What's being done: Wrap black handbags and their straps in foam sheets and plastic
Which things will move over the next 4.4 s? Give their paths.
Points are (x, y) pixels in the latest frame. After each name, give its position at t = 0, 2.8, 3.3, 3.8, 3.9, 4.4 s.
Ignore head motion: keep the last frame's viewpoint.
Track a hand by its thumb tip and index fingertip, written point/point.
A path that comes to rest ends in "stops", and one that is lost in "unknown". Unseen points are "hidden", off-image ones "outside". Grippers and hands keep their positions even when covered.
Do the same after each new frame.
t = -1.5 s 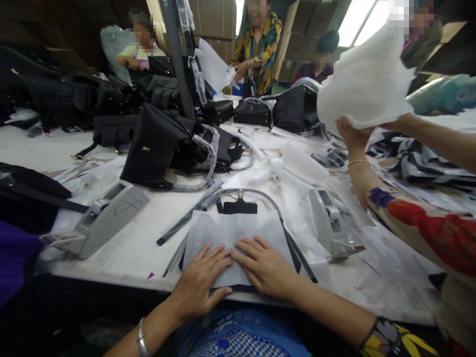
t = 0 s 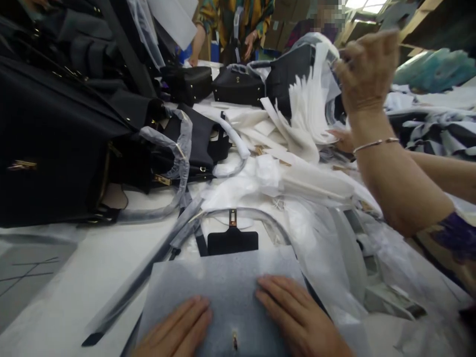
black handbag with gold clasp: (232, 296) hidden hidden (232, 285) (232, 289) (235, 304)
thin translucent foam sheet: (227, 302) hidden hidden (228, 294) (233, 298) (238, 335)

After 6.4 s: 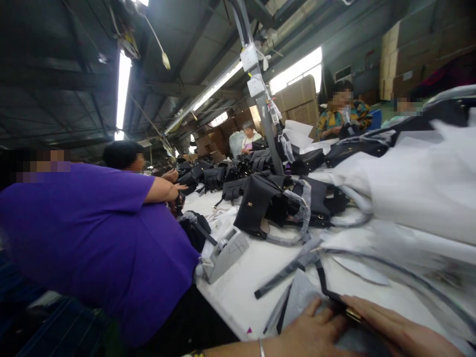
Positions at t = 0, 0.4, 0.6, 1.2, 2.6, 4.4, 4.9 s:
black handbag with gold clasp: (342, 312) outside (361, 353) (360, 354) (360, 354) (365, 348) (365, 348)
left hand: outside/(378, 353) outside/(372, 352) outside/(362, 346) outside outside unknown
right hand: (373, 330)/(340, 305) outside/(350, 338) outside/(354, 347) outside/(348, 346) outside outside unknown

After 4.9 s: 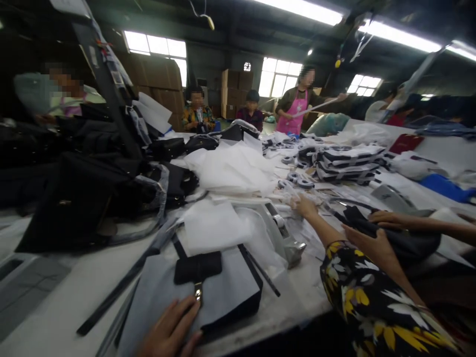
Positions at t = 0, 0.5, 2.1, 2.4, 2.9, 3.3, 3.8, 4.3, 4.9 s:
black handbag with gold clasp: (199, 288) (199, 288) (199, 288) (199, 288) (199, 288) (199, 288) (199, 288) (200, 286) (196, 298)
thin translucent foam sheet: (193, 296) (193, 296) (193, 296) (193, 296) (193, 296) (193, 296) (193, 296) (182, 295) (179, 305)
folded white foam pad: (292, 201) (184, 295) (230, 267) (230, 267) (230, 267) (230, 267) (230, 267) (199, 293) (198, 298)
narrow white foam strip: hidden hidden hidden hidden (285, 201) (299, 198) (218, 330) (213, 330) (219, 327)
right hand: (293, 198)/(294, 193) (202, 313)/(187, 287) (222, 219)/(214, 212) (270, 194)/(267, 193) (295, 202)/(298, 196) (358, 211)/(348, 205) (259, 325)/(250, 314) (240, 318)/(228, 307) (253, 337)/(238, 330)

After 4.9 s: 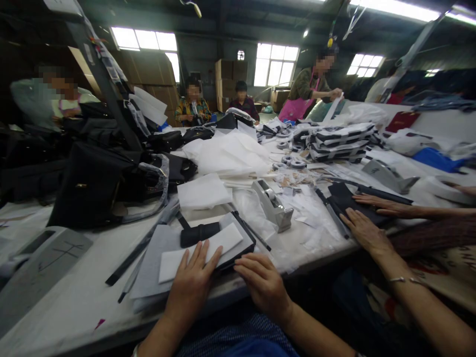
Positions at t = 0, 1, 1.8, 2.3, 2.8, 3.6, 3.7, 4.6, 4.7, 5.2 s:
black handbag with gold clasp: (199, 253) (187, 248) (180, 235) (182, 236) (193, 246) (194, 259) stops
thin translucent foam sheet: (186, 258) (155, 255) (145, 252) (148, 250) (168, 253) (175, 264) stops
folded white foam pad: (201, 253) (171, 249) (166, 234) (164, 238) (186, 248) (190, 266) stops
narrow white foam strip: (219, 273) (212, 239) (198, 226) (199, 228) (224, 249) hidden hidden hidden hidden hidden
translucent plastic strip: hidden hidden (239, 240) (242, 271) (219, 304) (224, 212) (224, 206) (219, 222) (215, 246) (226, 291)
left hand: (209, 268)/(220, 249) (189, 261)/(186, 239) (181, 253)/(167, 230) (182, 253)/(169, 230) (189, 261)/(194, 240) (191, 284)/(211, 268) (192, 284)/(211, 268) (192, 282)/(211, 266) (193, 282)/(211, 266) (196, 281)/(214, 262)
right hand: (245, 272)/(233, 267) (222, 272)/(218, 263) (242, 236)/(241, 231) (228, 243)/(227, 231) (223, 255)/(218, 254) unknown

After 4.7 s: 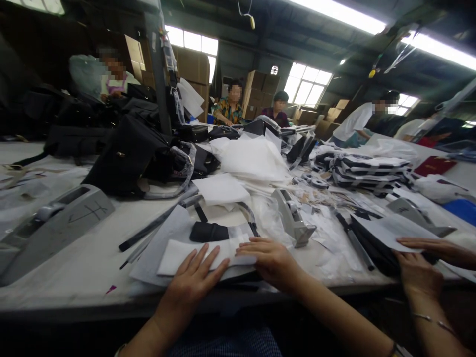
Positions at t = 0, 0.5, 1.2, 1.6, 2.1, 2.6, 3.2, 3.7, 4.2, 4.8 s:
translucent plastic strip: (239, 243) (242, 293) (243, 288) (239, 290) (244, 255) (242, 267) (243, 296) (237, 337) (250, 354) (240, 265)
left hand: (207, 274)/(228, 262) (212, 273)/(233, 259) (219, 281)/(238, 264) (219, 280)/(239, 264) (221, 280)/(238, 262) (218, 287)/(239, 262) (229, 280)/(240, 267) (228, 280)/(240, 267) (230, 279)/(243, 269) (226, 279)/(235, 274)
right hand: (252, 257)/(237, 258) (252, 288)/(234, 276) (231, 236)/(227, 229) (236, 235)/(236, 240) (242, 288)/(241, 270) (246, 278)/(240, 275) (258, 309)/(243, 303) (241, 333)/(231, 330) outside (236, 251)/(237, 252)

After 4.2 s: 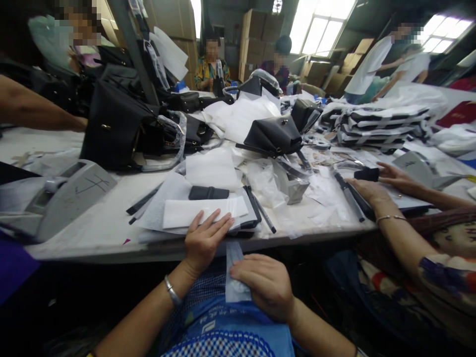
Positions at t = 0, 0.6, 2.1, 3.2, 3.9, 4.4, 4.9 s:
translucent plastic strip: (236, 273) (233, 217) (234, 214) stops
piece of clear tape: hidden hidden (287, 170) (301, 204) (231, 211) (231, 209) (231, 206)
left hand: (223, 229)/(234, 220) (219, 228)/(227, 224) (209, 229)/(231, 218) (213, 231)/(233, 217) stops
right hand: (248, 277)/(230, 276) (231, 209)/(231, 209) (287, 168)/(289, 174) (300, 198)/(299, 202) (230, 212)/(234, 207) (229, 209)/(233, 197) (231, 193)/(230, 190)

